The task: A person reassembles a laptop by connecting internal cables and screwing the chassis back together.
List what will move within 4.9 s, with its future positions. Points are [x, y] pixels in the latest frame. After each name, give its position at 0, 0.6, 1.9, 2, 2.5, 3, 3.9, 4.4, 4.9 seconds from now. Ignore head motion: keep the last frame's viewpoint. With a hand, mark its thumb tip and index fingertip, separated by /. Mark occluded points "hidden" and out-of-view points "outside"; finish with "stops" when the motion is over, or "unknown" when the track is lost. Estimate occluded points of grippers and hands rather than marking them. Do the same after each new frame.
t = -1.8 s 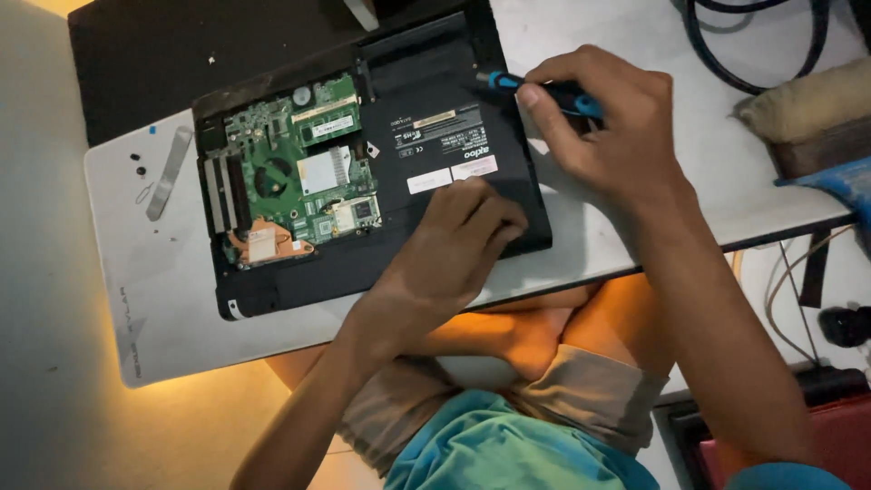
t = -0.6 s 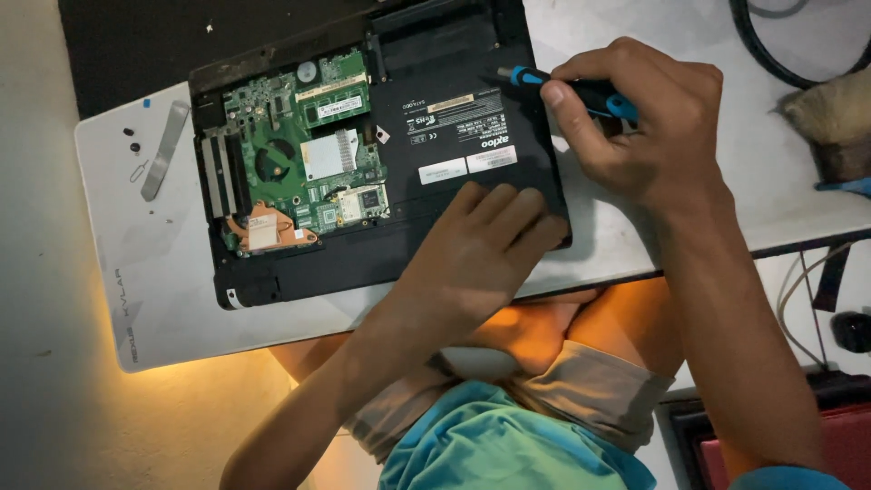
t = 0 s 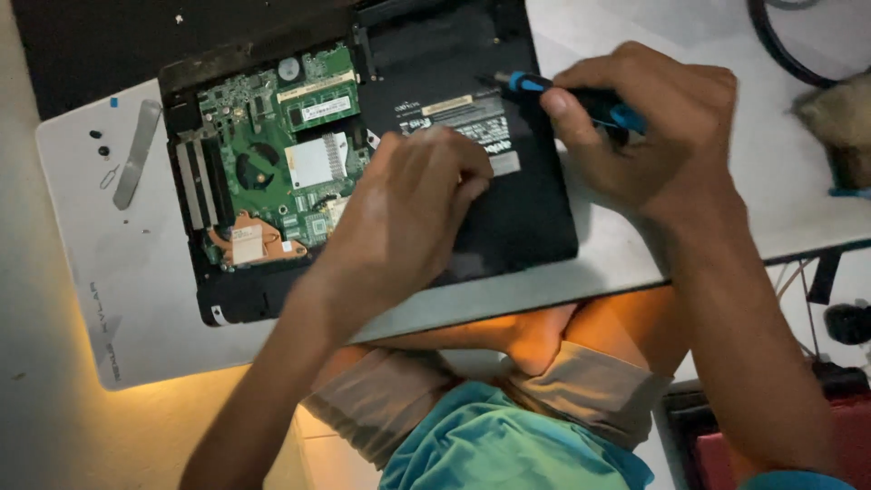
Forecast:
blue and black screwdriver: [574, 101] [577, 102] [576, 110] [583, 104] [673, 222] [670, 218] [678, 257] [652, 214] [623, 211]
left hand: [480, 185]/[482, 174] [504, 215]/[516, 196] [532, 291]/[556, 254] [532, 290]/[554, 252] [549, 283]/[546, 222] [534, 270]/[542, 221] [525, 262]/[547, 222] [530, 268]/[548, 221] [566, 290]/[544, 212]
right hand: [556, 94]/[567, 92] [561, 97]/[573, 85] [560, 105]/[568, 100] [574, 102]/[584, 91] [647, 237]/[664, 219] [651, 235]/[664, 216] [710, 278]/[648, 265] [626, 237]/[669, 185] [607, 214]/[665, 187]

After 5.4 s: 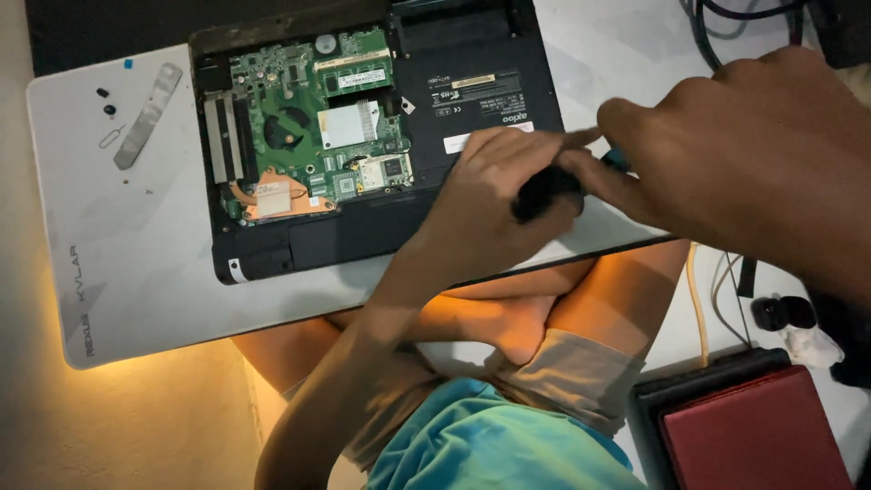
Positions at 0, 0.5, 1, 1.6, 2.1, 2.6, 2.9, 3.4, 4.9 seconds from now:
blue and black screwdriver: [616, 159] [600, 171] [592, 145] [599, 156] [611, 150] [612, 151] [612, 187] [649, 238] [664, 114]
left hand: [565, 202]/[572, 165] [575, 215]/[577, 171] [579, 203]/[585, 168] [582, 207]/[583, 174] [552, 193]/[573, 168] [560, 210]/[563, 158] [557, 200]/[559, 160] [558, 204]/[568, 167] [572, 218]/[577, 178]
right hand: [588, 162]/[659, 141] [569, 178]/[628, 133] [585, 161]/[621, 123] [579, 163]/[637, 126] [594, 157]/[635, 129] [607, 163]/[634, 128] [586, 184]/[638, 167] [636, 254]/[639, 230] [681, 142]/[677, 116]

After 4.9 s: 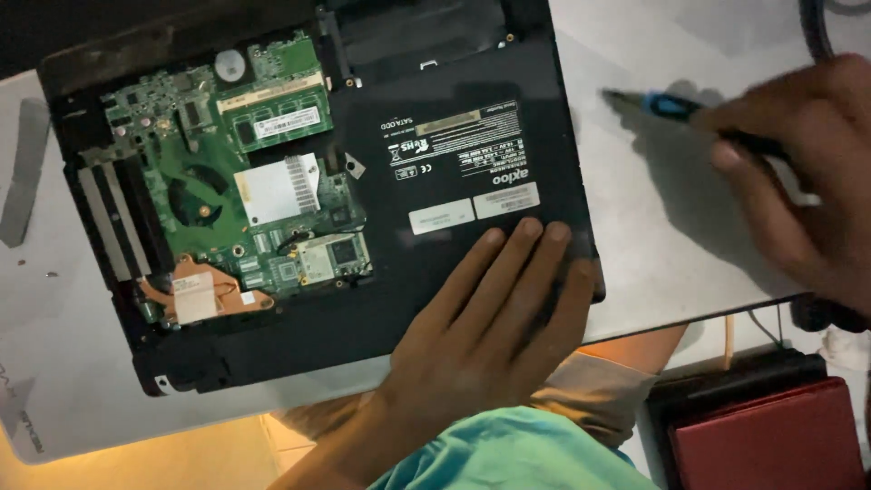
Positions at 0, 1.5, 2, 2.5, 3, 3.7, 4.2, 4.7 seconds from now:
black Axioo laptop: [327, 184] [342, 195] outside [84, 239] [329, 58] [391, 2] [367, 128] [395, 143]
blue and black screwdriver: [708, 120] hidden hidden hidden hidden hidden [693, 85] [693, 85]
left hand: [576, 296]/[583, 263] [642, 314]/[672, 332] outside outside [87, 321]/[83, 252] [65, 252]/[50, 226] [91, 225]/[81, 206] [233, 172]/[134, 131]

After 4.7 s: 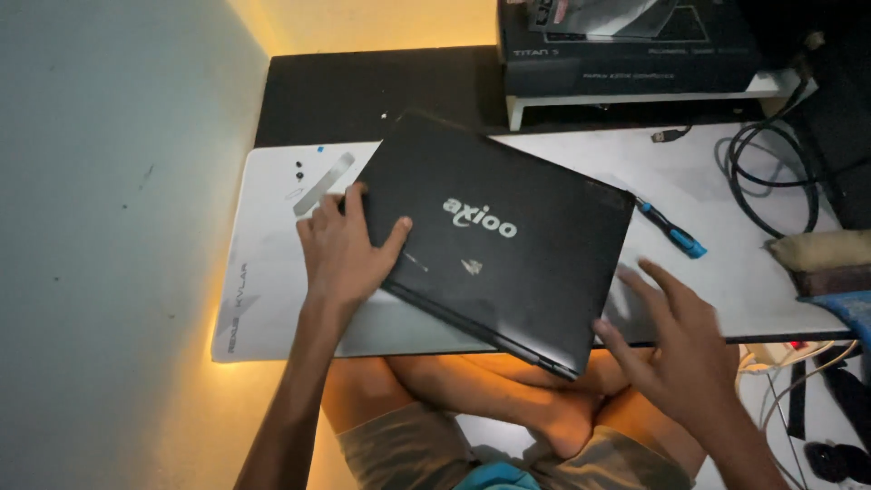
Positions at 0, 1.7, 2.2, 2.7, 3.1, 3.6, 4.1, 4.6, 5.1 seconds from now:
paintbrush with blue handle: [841, 287] [841, 287] [841, 287] [686, 178] [317, 220] [743, 271] [552, 153] [691, 330] [626, 195]
left hand: [405, 221]/[363, 192] [522, 293]/[491, 226] [519, 201]/[519, 156] [365, 281]/[360, 253] [306, 288]/[301, 267] [388, 334]/[389, 270] [468, 366]/[478, 309] [471, 367]/[464, 283] [481, 354]/[496, 308]

